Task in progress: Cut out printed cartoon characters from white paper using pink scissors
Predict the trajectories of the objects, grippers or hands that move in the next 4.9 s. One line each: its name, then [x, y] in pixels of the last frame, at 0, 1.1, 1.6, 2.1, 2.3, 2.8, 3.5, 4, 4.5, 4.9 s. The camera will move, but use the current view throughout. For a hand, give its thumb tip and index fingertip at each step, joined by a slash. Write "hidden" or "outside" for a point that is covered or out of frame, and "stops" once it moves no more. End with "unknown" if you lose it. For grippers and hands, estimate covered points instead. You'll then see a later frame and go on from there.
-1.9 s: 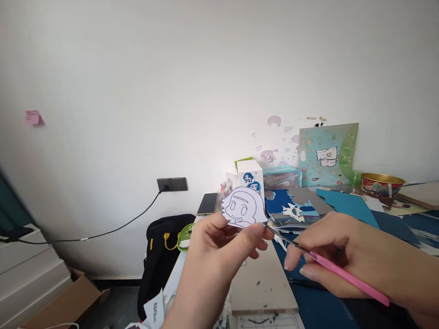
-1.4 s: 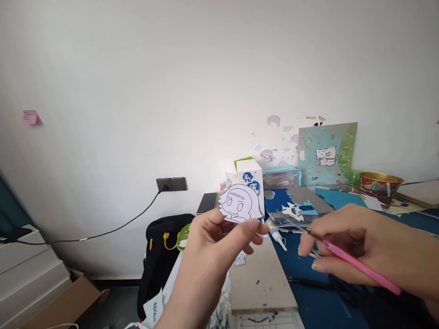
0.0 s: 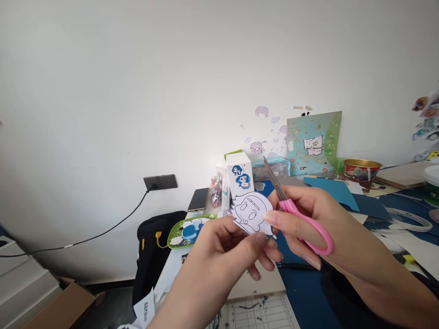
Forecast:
pink-handled scissors: [293, 210] [294, 204] [283, 208] [333, 254] [323, 263] [325, 267] [326, 273] stops
white paper cartoon head cutout with headband: [252, 214] [256, 203] [248, 201] [242, 199] [256, 210] [261, 215] [261, 216] stops
left hand: [269, 235]/[283, 257] [239, 216]/[243, 243] [253, 218]/[262, 210] [233, 210]/[245, 194] [250, 238]/[255, 204] [264, 245]/[268, 212] [263, 242]/[270, 211] [264, 246]/[270, 213] [265, 242]/[270, 215] [261, 246]/[266, 214]
right hand: [260, 220]/[276, 225] [260, 211]/[278, 218] [253, 214]/[269, 223] [327, 315]/[318, 284] outside/[314, 297] outside/[315, 306] outside/[314, 305] outside/[316, 308] outside/[318, 310] outside/[327, 315]

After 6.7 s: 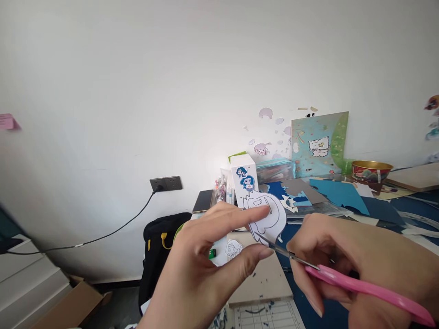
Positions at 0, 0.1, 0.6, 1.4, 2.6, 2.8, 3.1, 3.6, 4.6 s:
pink-handled scissors: [332, 276] [330, 274] [324, 269] [325, 270] [322, 265] [321, 266] [318, 264] [316, 263] [280, 215]
white paper cartoon head cutout with headband: [266, 217] [264, 216] [257, 208] [258, 209] [245, 200] [244, 201] [243, 202] [243, 202] [251, 198]
left hand: [269, 249]/[278, 213] [268, 248]/[276, 214] [264, 239]/[271, 206] [263, 240]/[267, 204] [246, 217]/[250, 199] [246, 217]/[247, 199] [247, 219]/[248, 200] [249, 218]/[247, 199] [254, 216]/[263, 200]
right hand: outside/[321, 311] outside/[321, 316] outside/[310, 304] outside/[313, 304] outside/[317, 311] outside/[312, 304] outside/[312, 304] [298, 320]/[308, 305] [249, 221]/[263, 230]

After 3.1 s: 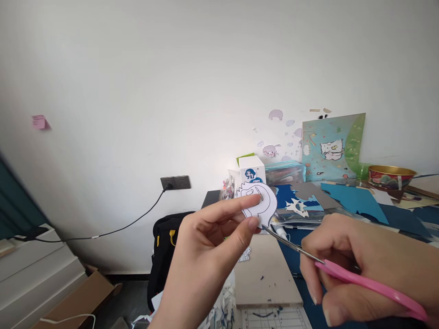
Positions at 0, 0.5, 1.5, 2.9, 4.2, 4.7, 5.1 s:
pink-handled scissors: [335, 270] [333, 268] [294, 218] [293, 255] [300, 268] [299, 267] [325, 310]
white paper cartoon head cutout with headband: [258, 203] [257, 203] [264, 199] [261, 254] [278, 268] [277, 264] [270, 260]
left hand: [261, 219]/[263, 201] [263, 219]/[261, 200] [267, 217]/[277, 202] [278, 262]/[275, 263] [280, 279]/[274, 270] [277, 276]/[279, 266] [273, 271]/[272, 260]
right hand: outside/[328, 310] [314, 324]/[324, 310] [262, 222]/[276, 232] [273, 261]/[281, 271] [279, 277]/[294, 289] [279, 271]/[295, 286] outside

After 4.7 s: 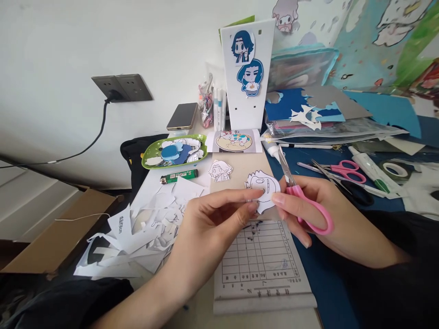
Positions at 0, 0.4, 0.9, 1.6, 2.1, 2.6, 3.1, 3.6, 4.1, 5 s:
pink-handled scissors: [298, 193] [326, 242] [308, 243] [308, 242] [304, 242] [305, 241] [301, 242] [312, 241] [305, 239] [301, 210]
white paper cartoon head cutout with headband: [263, 190] [252, 185] [253, 189] [253, 191] [251, 190] [250, 190] [250, 189] [249, 185] [251, 187] [253, 187]
left hand: [261, 204]/[267, 194] [254, 198]/[255, 186] [256, 201]/[254, 188] [256, 202]/[255, 189] [254, 201]/[254, 189] [255, 201]/[254, 189] [254, 201]/[253, 188] [252, 198]/[250, 185] [255, 200]/[254, 187] [255, 200]/[257, 189]
right hand: [265, 198]/[284, 213] [294, 267]/[299, 266] [294, 264]/[282, 273] [293, 263]/[280, 273] [287, 260]/[278, 267] [293, 259]/[281, 263] [285, 253]/[281, 261] [294, 264]/[285, 272] [288, 264]/[282, 271] [266, 219]/[272, 224]

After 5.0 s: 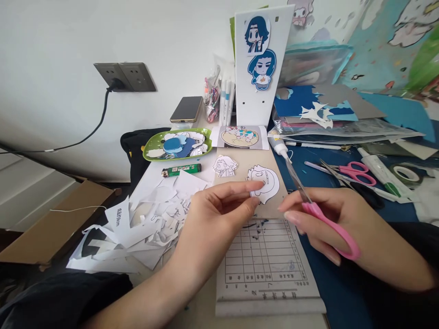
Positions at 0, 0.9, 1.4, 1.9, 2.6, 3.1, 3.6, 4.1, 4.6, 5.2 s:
pink-handled scissors: [314, 209] [299, 210] [303, 213] [313, 249] [311, 247] [309, 247] [309, 250] [308, 200] [303, 201] [319, 199]
white paper cartoon head cutout with headband: [263, 183] [271, 183] [270, 186] [256, 179] [258, 183] [257, 183] [255, 181] [266, 186] [271, 190] [283, 187]
left hand: [265, 197]/[267, 185] [270, 202]/[276, 186] [269, 201]/[274, 188] [256, 195]/[258, 181] [263, 198]/[261, 185] [261, 198]/[260, 186] [260, 195]/[258, 182] [265, 208]/[268, 189] [268, 212]/[274, 195] [276, 215]/[273, 207]
right hand: [276, 217]/[280, 224] [268, 217]/[276, 223] [271, 226]/[294, 231] [292, 270]/[279, 272] [296, 265]/[278, 271] [293, 263]/[276, 263] [292, 261]/[283, 266] [275, 200]/[278, 206] [269, 205]/[279, 212] [283, 196]/[296, 211]

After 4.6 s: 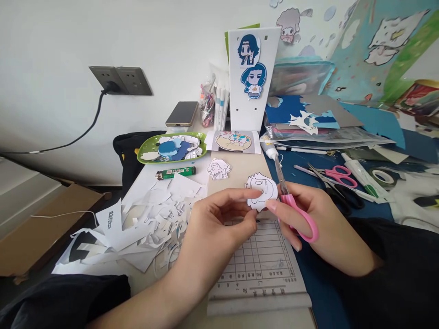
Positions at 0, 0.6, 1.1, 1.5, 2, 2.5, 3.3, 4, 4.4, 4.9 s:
pink-handled scissors: [290, 201] [303, 198] [300, 204] [309, 201] [311, 201] [310, 201] [316, 203] [298, 211] [301, 205] [300, 206]
white paper cartoon head cutout with headband: [261, 191] [272, 188] [268, 193] [276, 188] [277, 189] [278, 187] [286, 185] [269, 195] [260, 198] [259, 199]
left hand: [258, 212]/[264, 196] [265, 214]/[263, 207] [263, 215]/[261, 226] [260, 217]/[262, 228] [271, 212]/[272, 215] [274, 212]/[271, 216] [271, 208]/[265, 216] [272, 208]/[267, 208] [274, 216]/[268, 207] [279, 218]/[277, 209]
right hand: [259, 205]/[269, 212] [272, 197]/[284, 210] [269, 205]/[280, 215] [276, 198]/[285, 213] [277, 199]/[280, 212] [276, 197]/[279, 213] [277, 199]/[280, 212] [266, 207]/[268, 216] [264, 214]/[277, 221] [263, 211]/[281, 220]

